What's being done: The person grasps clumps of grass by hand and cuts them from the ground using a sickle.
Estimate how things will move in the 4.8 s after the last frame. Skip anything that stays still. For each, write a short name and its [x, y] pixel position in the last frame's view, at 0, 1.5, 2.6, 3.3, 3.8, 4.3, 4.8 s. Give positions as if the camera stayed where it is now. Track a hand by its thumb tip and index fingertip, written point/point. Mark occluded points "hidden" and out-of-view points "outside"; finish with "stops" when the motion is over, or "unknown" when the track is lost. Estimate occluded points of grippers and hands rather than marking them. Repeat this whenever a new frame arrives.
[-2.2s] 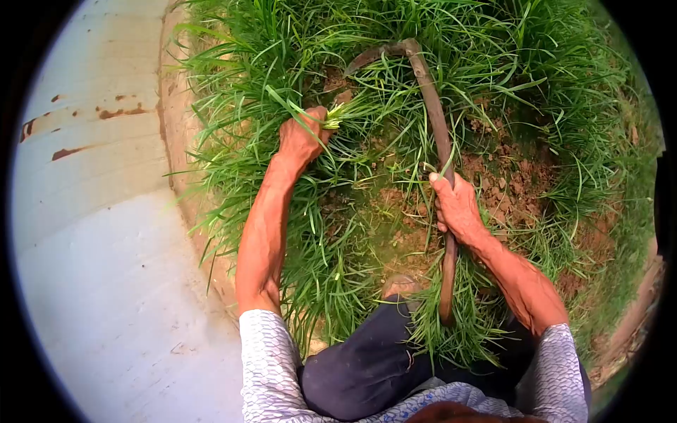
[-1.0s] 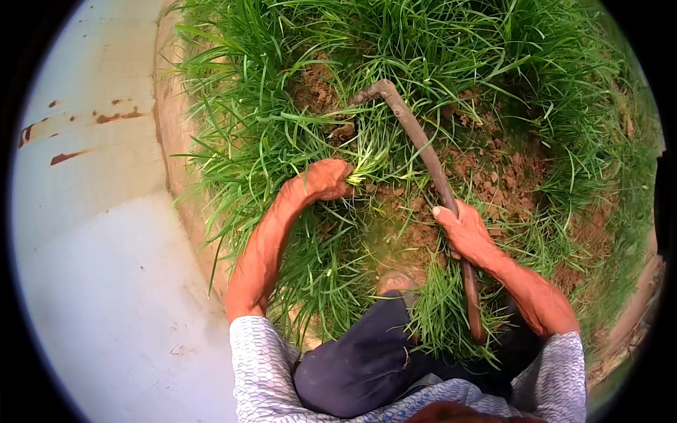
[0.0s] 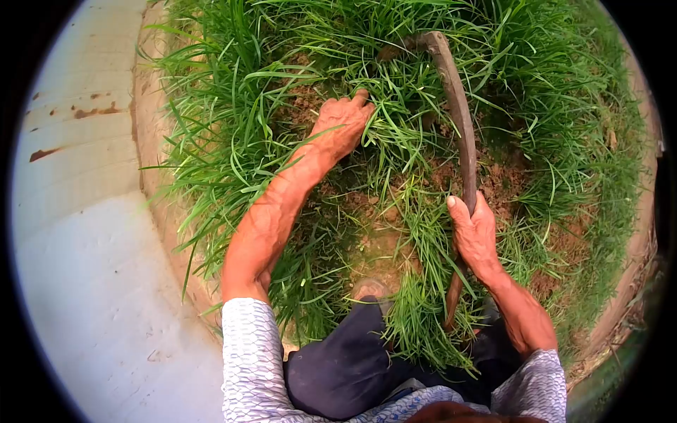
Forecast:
sickle with wooden handle: [467, 143] [472, 163] [497, 183] [559, 236] [524, 251] [518, 250] [520, 245]
bunch of grass with pale stems: [374, 119] [379, 195] [368, 118] [380, 107] [374, 169] [397, 208] [375, 236]
left hand: [355, 121]/[366, 109] [357, 190]/[362, 185] [356, 124]/[361, 112] [361, 111]/[368, 100] [352, 169]/[366, 148] [376, 215]/[378, 205] [349, 246]/[355, 234]
right hand: [451, 197]/[460, 206] [464, 191]/[475, 200] [494, 206]/[502, 222] [551, 304]/[554, 302] [522, 314]/[525, 311] [517, 314]/[519, 309] [516, 313]/[519, 307]

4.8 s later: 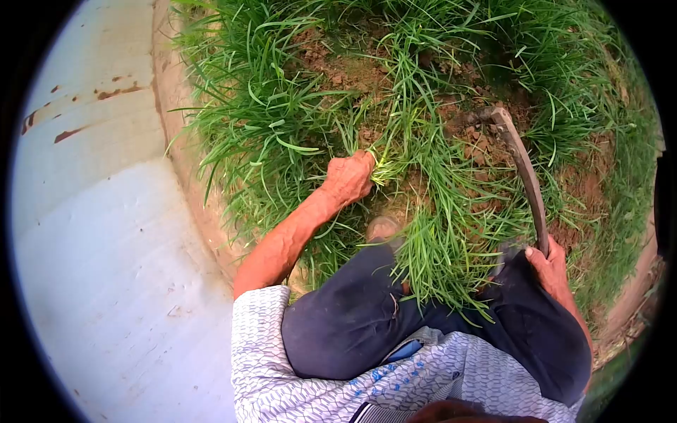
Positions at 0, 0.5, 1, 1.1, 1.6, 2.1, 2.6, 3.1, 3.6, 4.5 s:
sickle with wooden handle: [529, 178] [449, 125] [415, 138] [417, 143] [451, 142] [406, 157] [421, 160] [438, 157] [449, 169] [454, 192]
bunch of grass with pale stems: [384, 169] [334, 124] [332, 127] [333, 127] [383, 194] [325, 148] [302, 150] [368, 202] [342, 149] [359, 193]
left hand: [360, 179]/[365, 166] [315, 132]/[312, 129] [314, 133]/[310, 130] [315, 134]/[310, 133] [366, 202]/[361, 192] [304, 155]/[306, 147] [304, 135]/[299, 132] [347, 203]/[349, 199] [326, 158]/[327, 150] [342, 203]/[347, 182]
right hand: [530, 251]/[533, 248] [466, 174]/[479, 177] [416, 162]/[435, 167] [422, 170]/[440, 177] [459, 174]/[473, 181] [411, 185]/[429, 187] [423, 189]/[435, 201] [444, 185]/[460, 191] [456, 193]/[469, 194] [468, 223]/[480, 222]

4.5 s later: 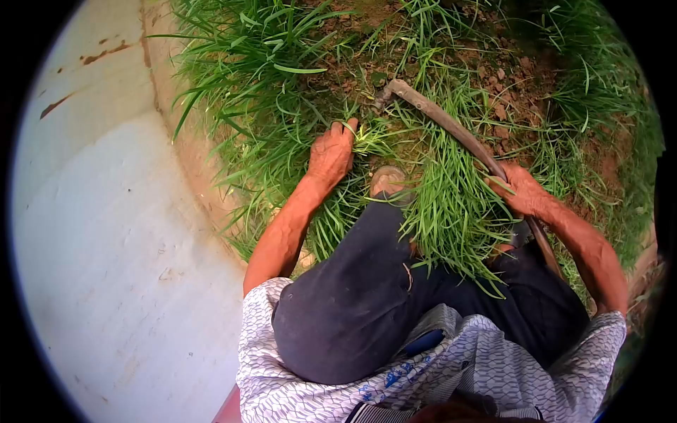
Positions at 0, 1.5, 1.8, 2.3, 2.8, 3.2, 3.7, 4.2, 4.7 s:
sickle with wooden handle: [474, 146] [572, 127] [573, 156] [569, 173] [573, 175] [580, 187] [568, 161] [618, 120] [586, 98]
bunch of grass with pale stems: [365, 139] [408, 138] [353, 63] [404, 101] [438, 53] hidden hidden hidden hidden
left hand: [345, 149]/[352, 126] [388, 144]/[399, 126] [350, 67]/[344, 53] [384, 105]/[388, 96] [440, 71]/[435, 61] unknown
right hand: [488, 182]/[500, 183] [576, 186]/[582, 197] [564, 231]/[566, 238] [561, 239]/[558, 237] [560, 245]/[559, 228] [558, 255]/[558, 247] [570, 198]/[567, 196] [614, 156]/[611, 158] [587, 160]/[586, 164]

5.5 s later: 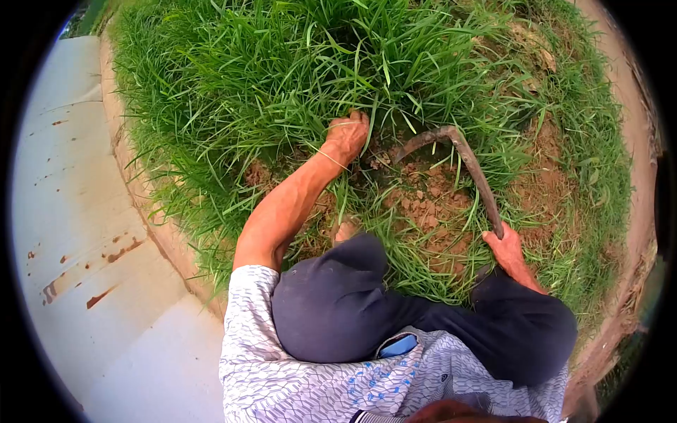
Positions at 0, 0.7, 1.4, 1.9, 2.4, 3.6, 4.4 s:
sickle with wooden handle: [479, 180] [481, 184] [415, 133] [437, 89] [420, 99] [404, 76] [376, 80]
small tuft of grass: hidden hidden hidden [325, 133] [346, 112] [349, 84] [306, 74]
left hand: [353, 131]/[355, 116] [348, 125]/[349, 118] [339, 139]/[332, 140] [323, 141]/[314, 139] [336, 104]/[334, 99] [348, 89]/[340, 85] [297, 68]/[297, 63]
right hand: [486, 234]/[493, 232] [484, 236]/[493, 236] [432, 207]/[455, 204] [448, 138]/[454, 155] [432, 139]/[438, 145] [415, 107]/[422, 116] [383, 103]/[393, 107]

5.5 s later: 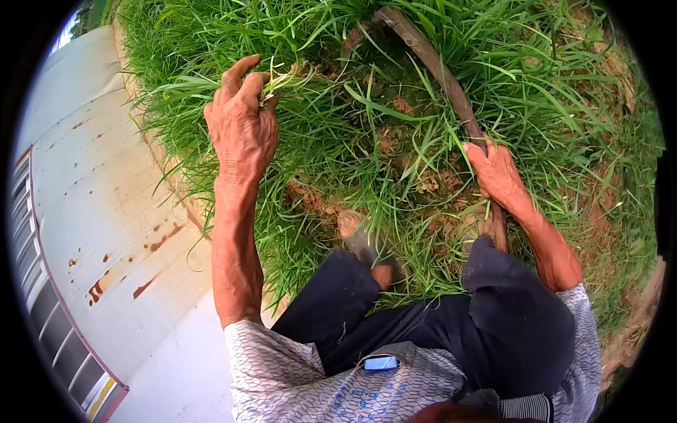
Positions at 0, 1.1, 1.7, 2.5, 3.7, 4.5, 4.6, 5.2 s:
sickle with wooden handle: [457, 98] [461, 138] [455, 145] [488, 83] [490, 154] [410, 110] [410, 102] [418, 92]
small tuft of grass: [281, 81] [362, 119] [309, 237] [337, 220] [339, 197] [307, 150] [316, 150] [284, 152]
left hand: [272, 89]/[268, 73] [349, 120]/[346, 117] [308, 252]/[295, 244] [319, 228]/[325, 217] [323, 202]/[323, 196] [302, 151]/[300, 145] [313, 156]/[311, 147] [278, 157]/[272, 150]
right hand: [467, 145]/[476, 156] [474, 191]/[480, 195] [477, 202]/[487, 198] [486, 173]/[499, 170] [492, 235]/[514, 229] [429, 219]/[457, 220] [431, 215]/[459, 213] [436, 209]/[462, 210]

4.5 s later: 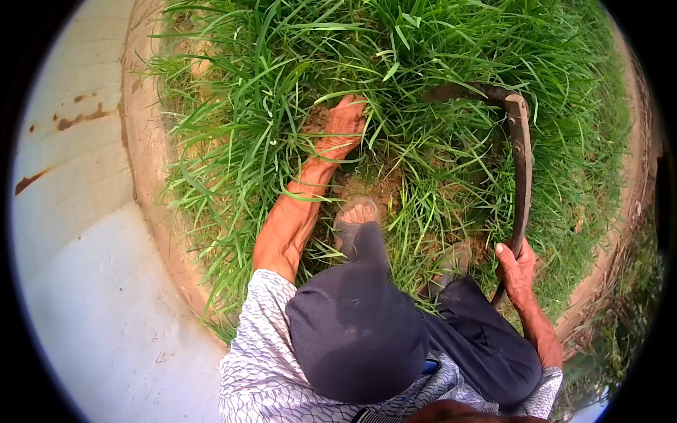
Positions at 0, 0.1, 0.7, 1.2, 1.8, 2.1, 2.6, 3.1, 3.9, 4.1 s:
sickle with wooden handle: [523, 169] [524, 165] [535, 165] [533, 168] [525, 176] [524, 176] [521, 179] [523, 190] [563, 266] [560, 279]
small tuft of grass: [369, 118] [370, 123] [344, 102] [321, 93] [328, 65] [347, 88] [315, 61] [328, 82] [517, 186] [582, 205]
left hand: [362, 115]/[366, 107] [361, 126]/[367, 117] [331, 101]/[332, 90] [302, 86]/[302, 79] [312, 56]/[312, 47] [329, 85]/[337, 80] [301, 54]/[299, 47] [319, 75]/[316, 74] [502, 175]/[509, 163] [577, 219]/[571, 211]
right hand: [500, 244]/[505, 250] [499, 241]/[506, 246] [507, 238]/[511, 245] [504, 241]/[508, 248] [501, 246]/[507, 251] [501, 247]/[504, 248] [501, 253]/[505, 254] [505, 248]/[507, 248] [532, 279]/[527, 287] [536, 285]/[530, 292]

